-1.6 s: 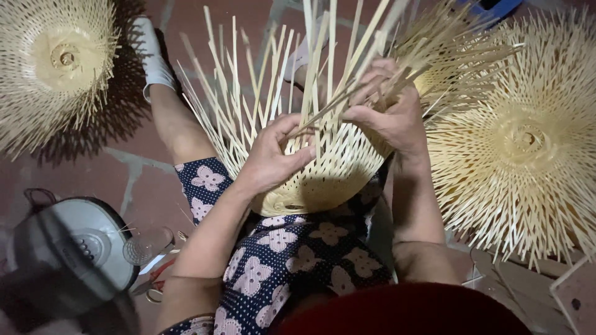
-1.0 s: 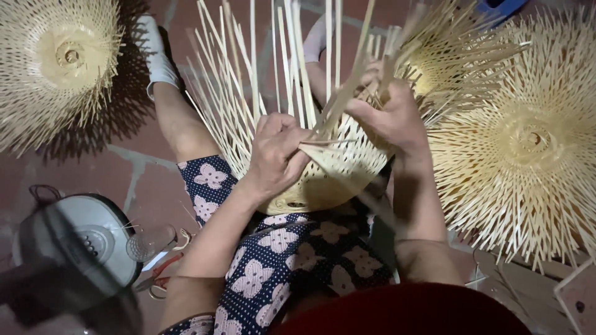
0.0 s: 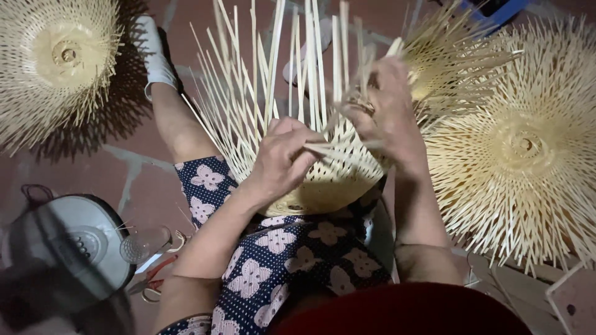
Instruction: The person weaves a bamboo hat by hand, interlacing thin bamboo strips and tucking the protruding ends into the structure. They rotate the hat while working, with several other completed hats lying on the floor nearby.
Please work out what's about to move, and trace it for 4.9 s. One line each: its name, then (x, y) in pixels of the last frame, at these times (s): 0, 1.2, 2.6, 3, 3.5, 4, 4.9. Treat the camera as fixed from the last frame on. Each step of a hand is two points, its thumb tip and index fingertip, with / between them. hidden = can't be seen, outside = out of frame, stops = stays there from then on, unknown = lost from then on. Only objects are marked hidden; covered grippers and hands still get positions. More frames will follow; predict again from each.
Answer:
partly woven bamboo hat: (312, 154) (305, 156) (303, 156) (305, 156) (303, 157) (300, 158) (294, 157)
left hand: (316, 147)/(325, 144) (316, 147)/(325, 148) (315, 158)/(310, 145) (312, 159)/(307, 141) (306, 151)/(322, 155) (312, 152)/(313, 150) (310, 147)/(317, 145)
right hand: (341, 106)/(356, 105) (328, 109)/(344, 71) (328, 117)/(333, 107) (326, 121)/(334, 108) (314, 128)/(324, 95) (332, 119)/(352, 105) (329, 90)/(330, 79)

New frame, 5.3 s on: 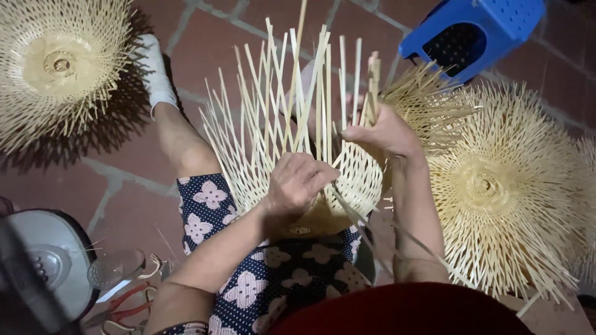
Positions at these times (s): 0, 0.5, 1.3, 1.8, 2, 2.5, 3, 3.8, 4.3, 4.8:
left hand: (332, 172)/(333, 169) (332, 172)/(333, 169) (325, 160)/(321, 158) (320, 163)/(324, 166) (317, 173)/(316, 157) (333, 216)/(319, 162) (322, 202)/(318, 160) (303, 157)/(295, 154) (309, 153)/(309, 148) (320, 165)/(326, 164)
right hand: (340, 131)/(343, 102) (329, 132)/(342, 105) (344, 154)/(349, 142) (348, 122)/(356, 121) (348, 120)/(351, 112) (346, 112)/(349, 103) (355, 116)/(358, 119) (355, 123)/(358, 122) (351, 119)/(354, 119) (350, 133)/(357, 122)

